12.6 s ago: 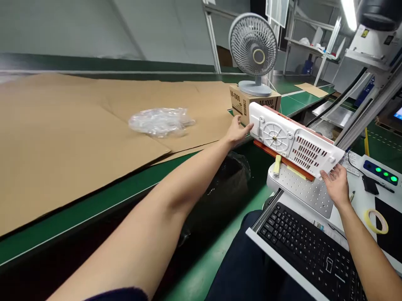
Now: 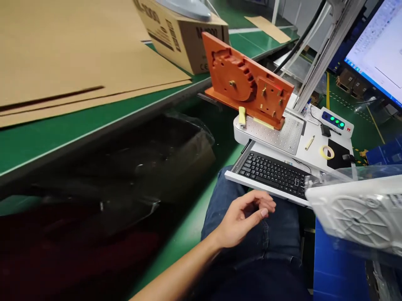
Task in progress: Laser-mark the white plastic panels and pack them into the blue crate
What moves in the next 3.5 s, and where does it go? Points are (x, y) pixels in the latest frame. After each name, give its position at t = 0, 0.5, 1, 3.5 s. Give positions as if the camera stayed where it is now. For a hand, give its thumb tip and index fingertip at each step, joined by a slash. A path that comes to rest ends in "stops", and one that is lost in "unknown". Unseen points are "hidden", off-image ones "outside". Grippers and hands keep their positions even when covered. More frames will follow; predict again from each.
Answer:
white plastic panel: hidden (314, 206) (313, 209) outside
clear plastic bag: hidden (315, 206) (315, 209) (343, 231)
left hand: (269, 210)/(272, 201) (286, 220)/(286, 196) (285, 233)/(279, 209) (196, 148)/(214, 144)

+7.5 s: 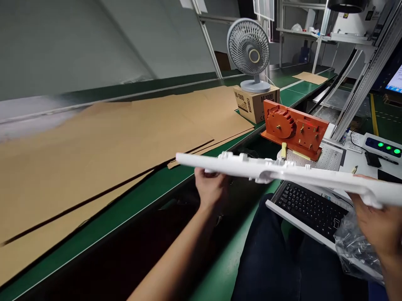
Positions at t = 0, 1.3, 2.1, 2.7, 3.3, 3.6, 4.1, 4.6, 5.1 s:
white plastic panel: (292, 174) (294, 126) stops
clear plastic bag: (359, 244) (327, 187) (354, 228) outside (349, 288) (335, 271) (314, 253) (321, 236) (316, 227)
right hand: (349, 190)/(356, 180) (316, 143)/(324, 147) (349, 164)/(354, 163) (372, 264)/(368, 266) (329, 238)/(327, 239) (300, 247)/(298, 245) (322, 256)/(318, 226) (328, 231)/(328, 225) (316, 234)/(323, 211)

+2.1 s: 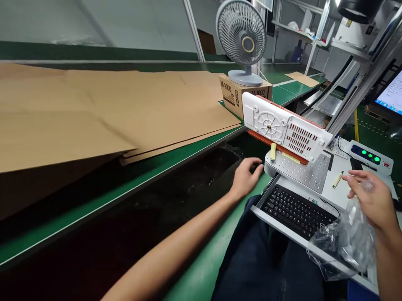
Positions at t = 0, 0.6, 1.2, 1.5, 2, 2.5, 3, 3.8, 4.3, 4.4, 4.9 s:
clear plastic bag: (347, 241) outside outside (326, 287) (305, 268) (312, 247) (307, 239) (317, 204) (319, 175) (318, 176) (312, 171)
left hand: (262, 165)/(262, 162) (329, 254)/(325, 232) outside/(327, 262) outside/(324, 298) (307, 265)/(306, 257) (292, 246)/(293, 227) (306, 243)/(304, 233) (280, 169)/(277, 169) (254, 119)/(238, 108) (256, 117)/(242, 106) (258, 118)/(248, 113)
right hand: (345, 176)/(348, 173) (362, 277)/(356, 277) (323, 252)/(318, 252) (294, 267)/(291, 263) (314, 271)/(308, 236) (318, 242)/(317, 234) (308, 248)/(313, 220) (320, 190)/(325, 185) (319, 163)/(325, 158) (313, 159)/(322, 154) (309, 147)/(314, 149)

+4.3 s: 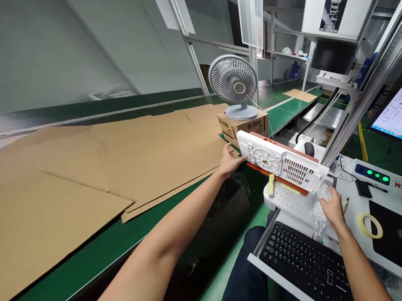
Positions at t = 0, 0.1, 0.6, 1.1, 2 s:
clear plastic bag: (322, 211) (320, 212) (313, 206) (312, 205) (313, 209)
left hand: (249, 156)/(233, 145) (251, 153)/(237, 142) (254, 152)/(245, 146) stops
right hand: (320, 197)/(326, 187) (313, 193)/(323, 183) (307, 179)/(314, 178) stops

